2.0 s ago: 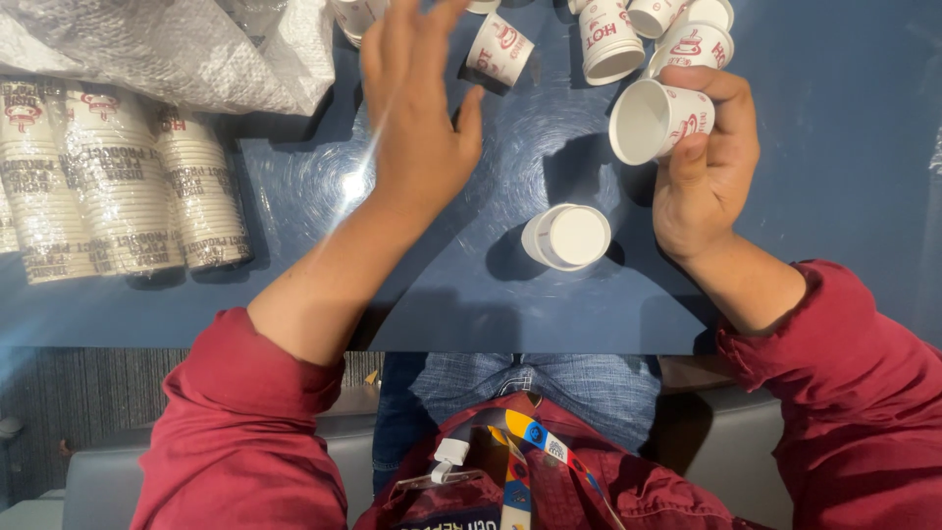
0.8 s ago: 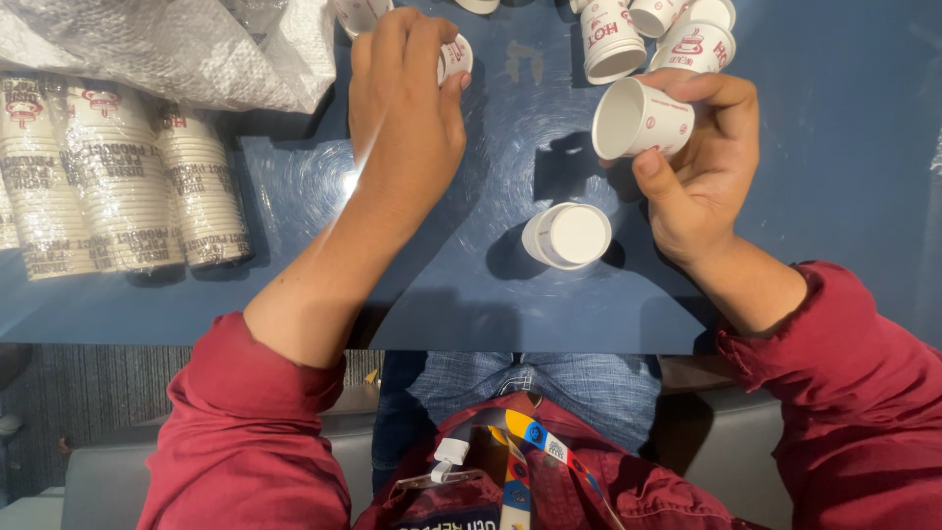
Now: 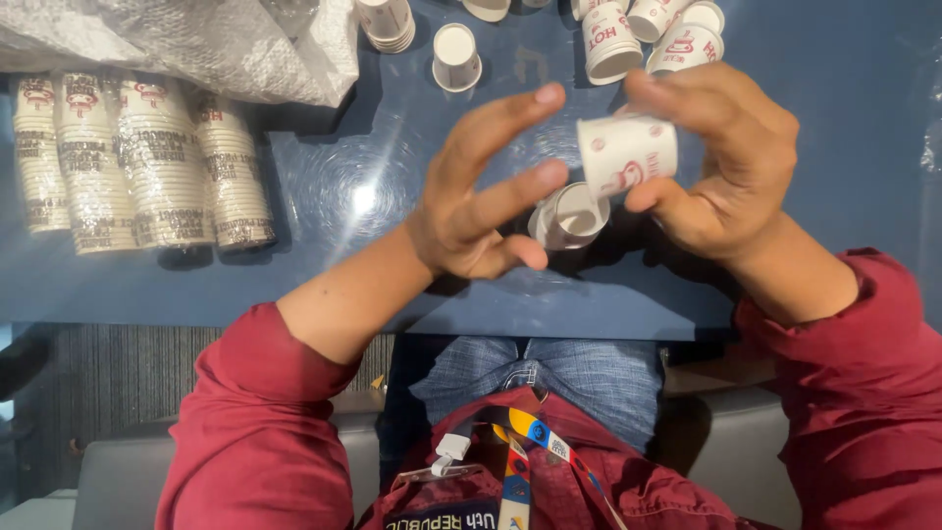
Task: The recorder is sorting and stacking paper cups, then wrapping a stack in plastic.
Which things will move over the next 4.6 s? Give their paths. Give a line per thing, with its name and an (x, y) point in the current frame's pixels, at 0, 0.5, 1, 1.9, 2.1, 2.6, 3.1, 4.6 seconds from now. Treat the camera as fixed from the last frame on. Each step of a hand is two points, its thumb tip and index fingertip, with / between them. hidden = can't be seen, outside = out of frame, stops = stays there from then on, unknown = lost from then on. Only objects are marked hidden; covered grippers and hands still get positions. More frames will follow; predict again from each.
white paper cup with red print: (627, 155) (605, 199) (614, 184) (590, 194) (588, 201) (587, 212) (591, 218) (588, 208)
left hand: (544, 267)/(560, 169) (575, 237)/(590, 207) (576, 234)/(587, 173) (571, 221)/(568, 174) (564, 223)/(569, 181) (563, 220)/(571, 196) (560, 227)/(574, 202) (507, 98)/(489, 2)
right hand: (617, 202)/(645, 82) (630, 235)/(633, 159) (653, 203)/(668, 128) (614, 217)/(618, 168) (608, 226)/(614, 179) (598, 227)/(612, 199) (604, 232)/(615, 201) (620, 131)/(577, 80)

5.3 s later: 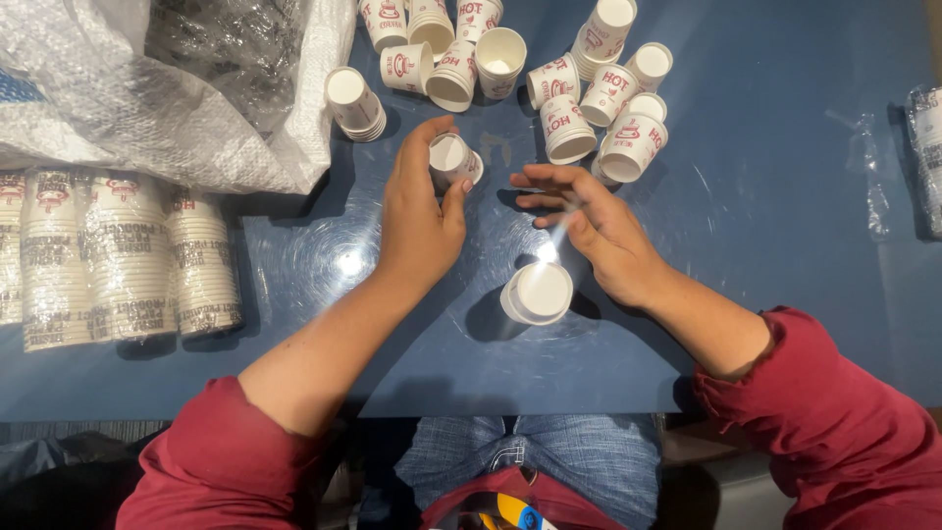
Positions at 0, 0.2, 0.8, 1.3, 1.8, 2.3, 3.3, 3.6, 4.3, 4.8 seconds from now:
white paper cup with red print: (455, 160) (480, 162) (492, 170) (511, 173) (538, 190) (573, 182) (589, 236) (584, 240) (560, 294) (551, 291)
left hand: (463, 181)/(446, 124) (482, 176)/(469, 126) (480, 169)/(482, 147) (495, 189)/(498, 145) (517, 208)/(516, 167) (513, 240)/(534, 192) (504, 422)/(545, 260) (508, 417)/(547, 268) (533, 321)/(540, 287) (537, 313)/(536, 279)
right hand: (574, 216)/(531, 170) (577, 221)/(527, 171) (586, 229)/(528, 179) (592, 222)/(544, 161) (559, 215)/(547, 168) (609, 202)/(579, 158) (611, 283)/(607, 176) (612, 286)/(594, 206) (585, 304)/(579, 259) (573, 297)/(570, 270)

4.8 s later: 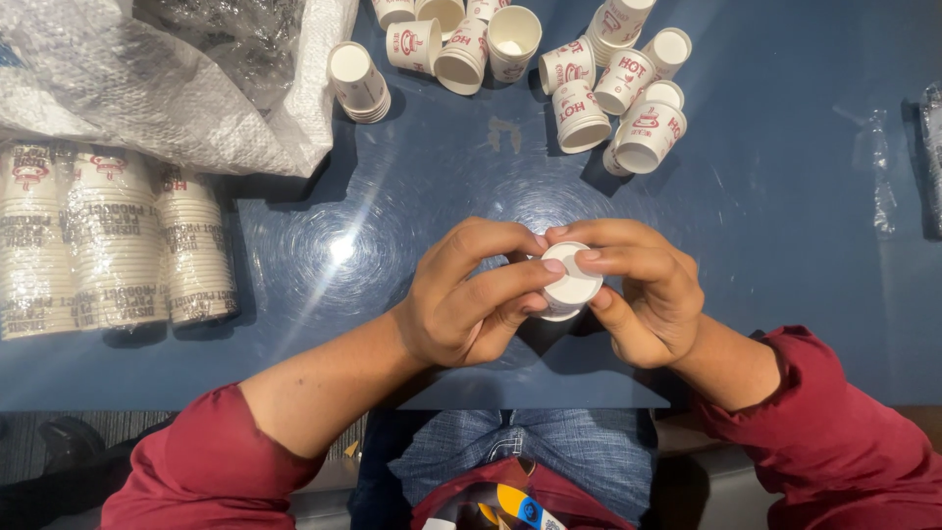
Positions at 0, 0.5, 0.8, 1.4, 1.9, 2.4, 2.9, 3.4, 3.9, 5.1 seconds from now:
white paper cup with red print: hidden hidden hidden hidden hidden (513, 169) (569, 117) (624, 153) (521, 130) (529, 144)
short stack of paper cups: (359, 82) (359, 82) (359, 82) (359, 82) (419, 108) (515, 185) (490, 145) (429, 99) stops
left hand: (553, 302)/(555, 266) (552, 302)/(552, 271) (547, 304)/(545, 278) (424, 104)/(363, 28) (426, 129)/(411, 52) (520, 205)/(502, 86) (507, 176)/(473, 80) (476, 135)/(433, 83) (515, 205)/(519, 141) (493, 172)/(526, 104)
right hand: (589, 285)/(588, 257) (592, 283)/(586, 262) (589, 288)/(588, 270) (600, 195)/(554, 161) (585, 198)/(542, 168) (561, 224)/(498, 201) (595, 203)/(547, 146) (649, 202)/(652, 178) (644, 183)/(621, 207) (573, 204)/(543, 151)

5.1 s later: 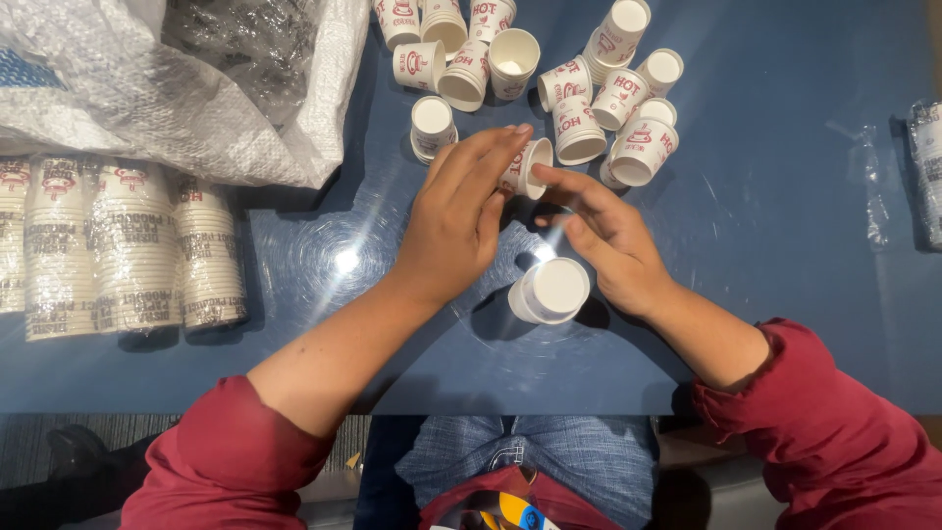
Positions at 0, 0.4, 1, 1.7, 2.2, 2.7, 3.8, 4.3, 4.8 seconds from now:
white paper cup with red print: (527, 168) (502, 241) (470, 226) (659, 152) (619, 217) (614, 221) (581, 299) (581, 306) (582, 312)
left hand: (494, 194)/(524, 132) (519, 148)/(525, 113) (476, 238)/(482, 205) (665, 170)/(661, 77) (579, 208)/(618, 148) (585, 228)/(601, 155) (559, 292)/(552, 282) (559, 302)/(559, 278) (572, 301)/(569, 283)
right hand: (570, 223)/(541, 174) (558, 158)/(567, 119) (605, 161)/(618, 142) (690, 183)/(660, 81) (641, 257)/(622, 148) (604, 283)/(619, 168) (594, 329)/(605, 248) (587, 338)/(603, 249) (594, 329)/(597, 258)

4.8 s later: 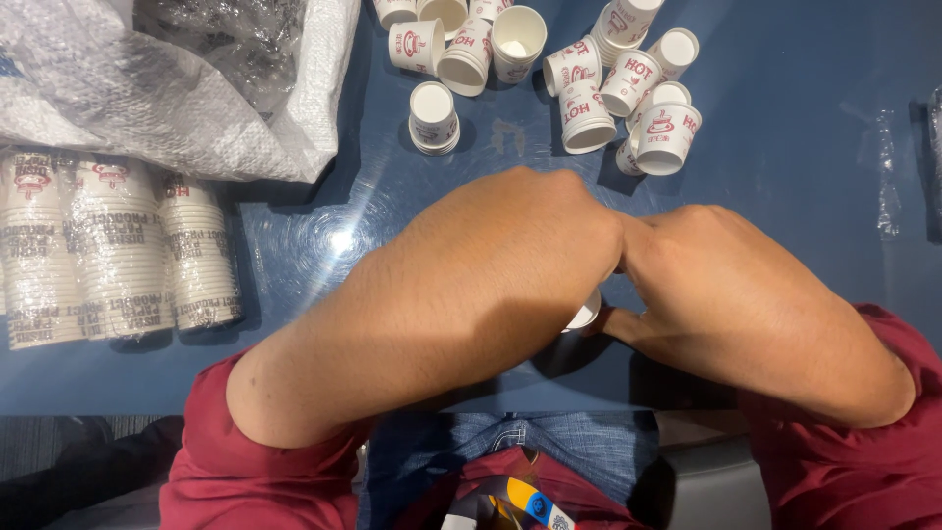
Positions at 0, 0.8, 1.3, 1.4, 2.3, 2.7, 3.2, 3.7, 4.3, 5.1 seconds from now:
white paper cup with red print: (581, 309) (562, 297) (562, 297) (562, 297) (562, 297) (562, 297) (562, 297) (562, 297) hidden hidden
white paper cup with red print: hidden hidden (509, 111) (513, 107) (518, 85) (559, 138) (637, 115) (599, 147) (585, 293) (565, 289)
short stack of paper cups: (433, 116) (446, 131) (509, 148) (510, 152) (496, 106) stops
left hand: (572, 300)/(568, 279) (438, 136)/(428, 84) (503, 110)/(498, 66) (504, 111)/(501, 57) (500, 112)/(529, 28) (567, 146)/(574, 115) (619, 201)/(622, 34) (565, 165)/(633, 85) (559, 325)/(585, 284) (535, 284)/(552, 273)
right hand: (593, 323)/(598, 248) (593, 244)/(570, 174) (521, 153)/(522, 79) (525, 150)/(524, 74) (578, 90)/(568, 48) (605, 174)/(621, 108) (586, 172)/(692, 68) (627, 187)/(672, 76) (588, 327)/(580, 191) (574, 328)/(570, 218)

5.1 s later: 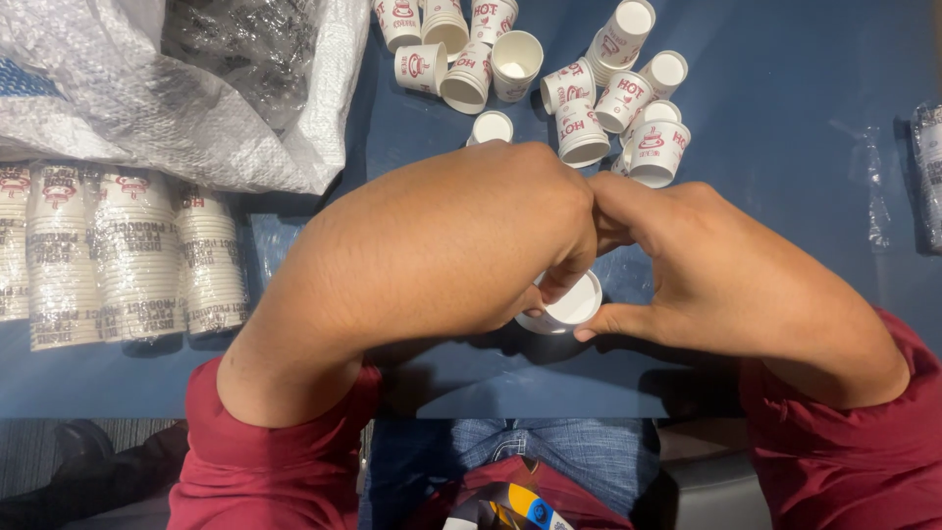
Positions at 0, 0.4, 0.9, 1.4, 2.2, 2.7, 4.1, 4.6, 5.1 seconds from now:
white paper cup with red print: (564, 300) (561, 305) (569, 304) (583, 264) (602, 213) (614, 213) (793, 192) (857, 165) (857, 160)
tall stack of paper cups: (549, 312) (549, 312) (549, 312) (571, 291) (600, 264) (614, 265) (762, 221) (809, 199) (803, 194)
clear plastic sleeve: hidden hidden hidden hidden hidden outside (635, 120) (588, 129) (587, 111)
left hand: (535, 295)/(551, 285) (542, 291)/(538, 285) (548, 283)/(548, 280) (564, 303)/(596, 258) (527, 90)/outside (371, 23)/(266, 0) (497, 144)/(497, 116) (467, 159)/(473, 86) (453, 129)/(430, 76)
right hand: (574, 338)/(568, 232) (565, 338)/(547, 232) (574, 338)/(563, 246) (553, 309)/(532, 272) (554, 303)/(536, 252) (563, 303)/(549, 238) (622, 263)/(644, 136) (656, 242)/(704, 130) (659, 240)/(707, 117)

